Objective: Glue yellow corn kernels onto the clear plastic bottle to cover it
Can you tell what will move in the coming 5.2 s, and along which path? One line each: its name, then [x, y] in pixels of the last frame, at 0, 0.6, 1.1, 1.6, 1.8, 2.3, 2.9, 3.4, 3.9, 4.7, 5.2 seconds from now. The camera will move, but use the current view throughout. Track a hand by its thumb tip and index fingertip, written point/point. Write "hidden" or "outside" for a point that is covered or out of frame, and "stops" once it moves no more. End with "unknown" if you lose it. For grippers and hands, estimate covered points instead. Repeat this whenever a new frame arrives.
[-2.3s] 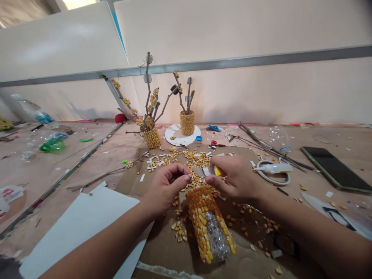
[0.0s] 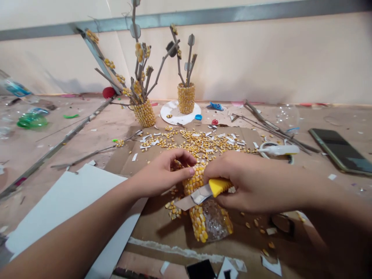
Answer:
yellow utility knife: [210, 190] [207, 180] [207, 170] [228, 137] [224, 139] [221, 143] [244, 112] [236, 117] [219, 140] [215, 141] [214, 142]
left hand: [197, 172]/[196, 167] [199, 173]/[198, 171] [200, 176]/[196, 170] [182, 154]/[181, 156] [172, 153]/[174, 156] [171, 152]/[173, 154] [172, 148]/[174, 150] [176, 150]/[177, 151] [174, 150]/[177, 152] [179, 157]/[183, 158] [176, 158]/[180, 160]
right hand: [222, 194]/[225, 197] [207, 191]/[207, 191] [209, 181]/[211, 180] [223, 145]/[228, 147] [222, 147]/[227, 149] [215, 148]/[224, 150] [222, 115]/[235, 135] [224, 121]/[229, 132] [219, 144]/[221, 147] [216, 145]/[214, 146] [216, 145]/[213, 145]

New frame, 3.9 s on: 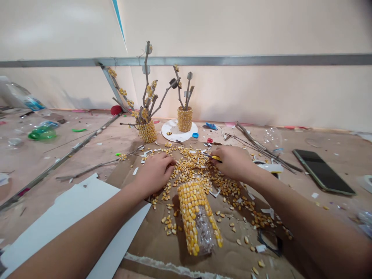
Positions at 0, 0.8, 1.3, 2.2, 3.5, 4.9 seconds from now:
yellow utility knife: [214, 157] [210, 159] [210, 159] [204, 166] [199, 175] [211, 185]
yellow corn kernel: hidden hidden hidden [183, 166] [178, 172] [186, 186]
left hand: [173, 166]/[176, 167] [178, 172]/[182, 173] [175, 173]/[178, 175] [181, 167]/[183, 170] [185, 167]/[181, 174] [187, 188]/[186, 193]
right hand: [214, 161]/[216, 164] [211, 162]/[210, 163] [211, 162]/[209, 162] [201, 168]/[195, 167] [186, 180]/[203, 181] [197, 179]/[189, 177]

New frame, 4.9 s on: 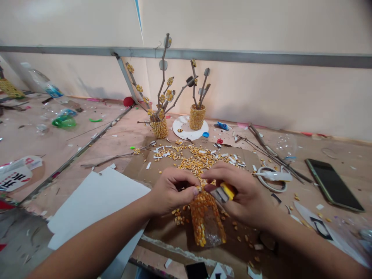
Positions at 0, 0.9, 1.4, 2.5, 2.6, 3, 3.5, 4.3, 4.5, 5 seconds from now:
yellow utility knife: [224, 192] [226, 182] [224, 202] [226, 210] [226, 210] [222, 197] [220, 189] [272, 229] [270, 238] [272, 238]
yellow corn kernel: [200, 188] [203, 175] hidden hidden hidden hidden hidden hidden hidden hidden
left hand: [202, 191]/[200, 194] [202, 179]/[204, 182] [206, 187]/[210, 189] [201, 204]/[206, 184] [201, 204]/[207, 185] [203, 204]/[209, 187] [202, 205]/[209, 188] [178, 180]/[178, 184] [176, 181]/[178, 186] [179, 177]/[177, 182]
right hand: [211, 184]/[204, 182] [221, 180]/[210, 179] [220, 186]/[205, 186] [247, 211]/[216, 213] [245, 212]/[216, 214] [221, 205]/[219, 206] [214, 199]/[215, 196] [267, 229]/[259, 218] [271, 237]/[257, 221] [277, 235]/[261, 223]

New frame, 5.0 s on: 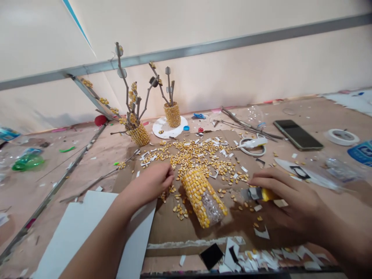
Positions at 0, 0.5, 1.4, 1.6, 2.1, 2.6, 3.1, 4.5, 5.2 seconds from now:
yellow utility knife: [262, 195] [367, 274] outside outside outside outside outside [217, 180] [222, 139]
yellow corn kernel: hidden [182, 163] outside outside outside outside outside hidden hidden
left hand: [171, 176]/[170, 181] [178, 166]/[182, 163] outside outside outside outside outside [212, 215]/[186, 175] [214, 223]/[187, 182]
right hand: [266, 191]/[249, 185] [335, 270]/[313, 233] outside outside outside outside outside [210, 188]/[215, 192] [208, 148]/[215, 153]

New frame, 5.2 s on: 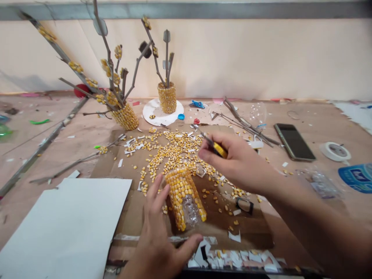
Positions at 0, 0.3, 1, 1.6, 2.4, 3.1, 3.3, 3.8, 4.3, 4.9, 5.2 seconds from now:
yellow utility knife: [216, 146] [208, 142] [208, 147] [199, 156] [179, 191] [183, 181] [182, 179] [181, 188] [192, 196] [198, 189] [197, 198]
yellow corn kernel: hidden hidden hidden [151, 159] [169, 175] [163, 176] [163, 178] [165, 187] [169, 182] hidden hidden
right hand: [198, 153]/[205, 160] [194, 145]/[203, 151] [193, 150]/[202, 154] [187, 163]/[194, 161] [180, 177]/[173, 180] [166, 198]/[189, 180] [166, 193]/[190, 180] [165, 205]/[190, 185] [186, 180]/[168, 178] [195, 193]/[192, 201] [201, 203]/[196, 211]

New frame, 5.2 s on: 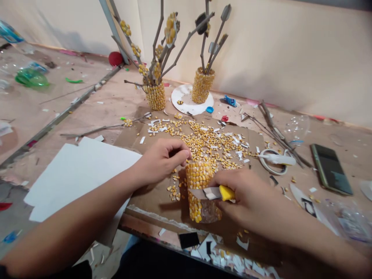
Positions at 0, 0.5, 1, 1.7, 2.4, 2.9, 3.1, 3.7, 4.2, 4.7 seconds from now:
yellow utility knife: [218, 193] [220, 190] [221, 203] [218, 199] [243, 175] [225, 149] [221, 149] [218, 151] [227, 155] [213, 173]
left hand: [190, 152]/[188, 162] [187, 153]/[186, 165] [187, 159]/[190, 162] [191, 173]/[191, 175] [191, 161]/[189, 165] [180, 139]/[179, 153] [180, 140]/[181, 154] [183, 141]/[181, 144] [192, 154]/[192, 155] [195, 165]/[199, 165]
right hand: [221, 198]/[216, 204] [220, 196]/[218, 201] [229, 204]/[213, 206] [220, 200]/[211, 202] [227, 176]/[227, 181] [223, 151]/[222, 155] [222, 153]/[221, 157] [216, 154]/[217, 159] [212, 155]/[210, 162] [207, 175]/[201, 176]

